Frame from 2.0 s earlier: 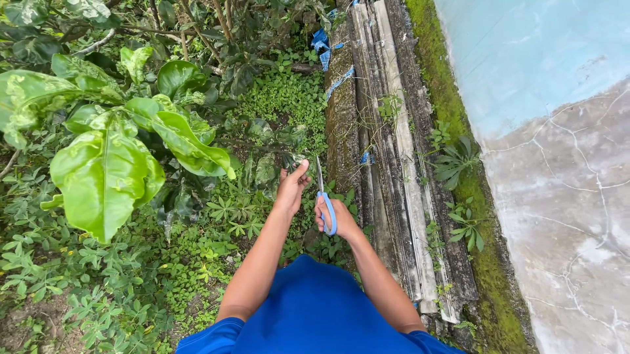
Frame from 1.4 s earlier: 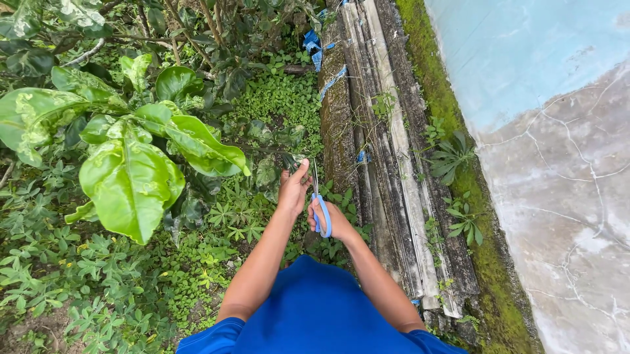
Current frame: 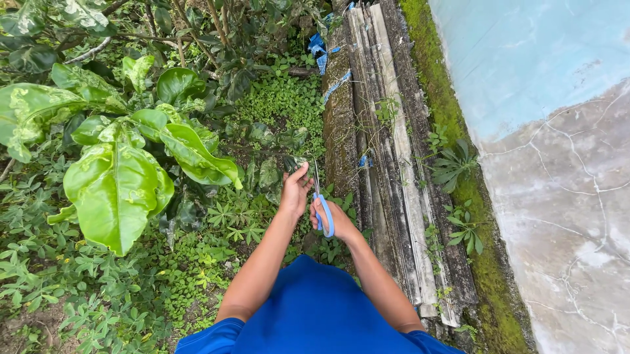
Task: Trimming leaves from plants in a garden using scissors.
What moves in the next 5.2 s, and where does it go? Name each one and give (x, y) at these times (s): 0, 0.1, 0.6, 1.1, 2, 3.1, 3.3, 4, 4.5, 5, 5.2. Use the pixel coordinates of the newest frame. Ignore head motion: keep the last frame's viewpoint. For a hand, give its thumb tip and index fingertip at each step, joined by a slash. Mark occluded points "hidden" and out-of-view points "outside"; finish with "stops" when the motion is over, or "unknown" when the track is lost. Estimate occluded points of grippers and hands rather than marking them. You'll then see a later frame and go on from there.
leafy citrus branch: (293, 164) (293, 165) (292, 165) (291, 165) (290, 165) (291, 161) (291, 161) (280, 160) stops
left hand: (305, 165)/(299, 169) (306, 166)/(300, 170) (305, 166)/(298, 169) (303, 167)/(298, 169) (304, 165)/(299, 170) (296, 157)/(300, 160) (296, 158)/(299, 159) (285, 159)/(285, 157) (286, 161)/(284, 162) (288, 162)/(289, 163) (289, 163)/(291, 165)

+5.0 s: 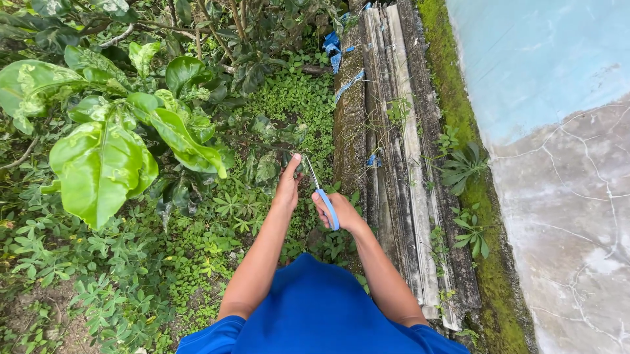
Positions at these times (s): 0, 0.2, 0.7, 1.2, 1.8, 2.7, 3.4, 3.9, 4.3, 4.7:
leafy citrus branch: (289, 157) (289, 158) (285, 159) (288, 162) (287, 164) (286, 165) (286, 164) (259, 108) stops
left hand: (296, 157)/(297, 159) (298, 159)/(299, 161) (292, 158)/(286, 153) (297, 161)/(289, 156) (297, 163)/(296, 161) (295, 165)/(292, 162) (297, 164)/(296, 161) (289, 161)/(291, 158) (278, 172)/(279, 168) (258, 196)/(259, 191)
right hand: (313, 194)/(325, 216) (313, 194)/(323, 216) (312, 196)/(316, 214) (309, 194)/(317, 212) (310, 193)/(320, 217) (308, 197)/(316, 214) (308, 193)/(320, 216) (315, 193)/(311, 207) (309, 198)/(314, 210) (301, 208)/(311, 212)

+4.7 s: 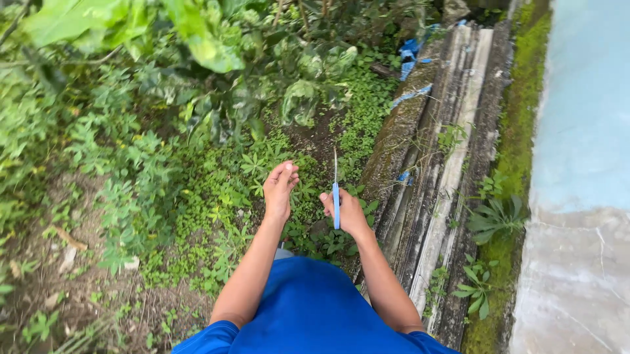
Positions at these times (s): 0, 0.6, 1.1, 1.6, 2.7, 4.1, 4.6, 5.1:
blue-handled scissors: (336, 189) (298, 200) (227, 222) (159, 257) outside outside outside outside
left hand: (287, 167)/(291, 163) (242, 197)/(243, 191) (157, 248)/(158, 240) (79, 303)/(81, 292) outside outside outside outside
right hand: (321, 195)/(329, 203) (291, 210)/(299, 207) (222, 233)/(226, 233) (154, 268)/(162, 270) outside outside outside outside

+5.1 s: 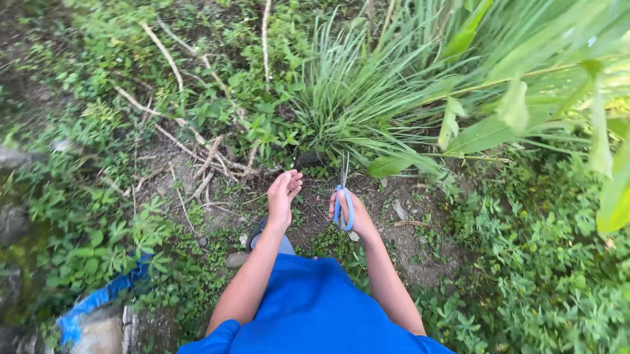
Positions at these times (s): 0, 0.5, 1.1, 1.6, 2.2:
blue-handled scissors: (343, 191) (400, 167) (414, 119) (427, 73) (450, 65)
left hand: (286, 175)/(295, 171) (339, 133)/(347, 133) (353, 87)/(359, 89) (373, 53)/(380, 56) (415, 5)/(423, 8)
right hand: (339, 191)/(331, 200) (396, 166)/(386, 172) (410, 116)/(402, 124) (426, 70)/(413, 79) (447, 62)/(433, 71)

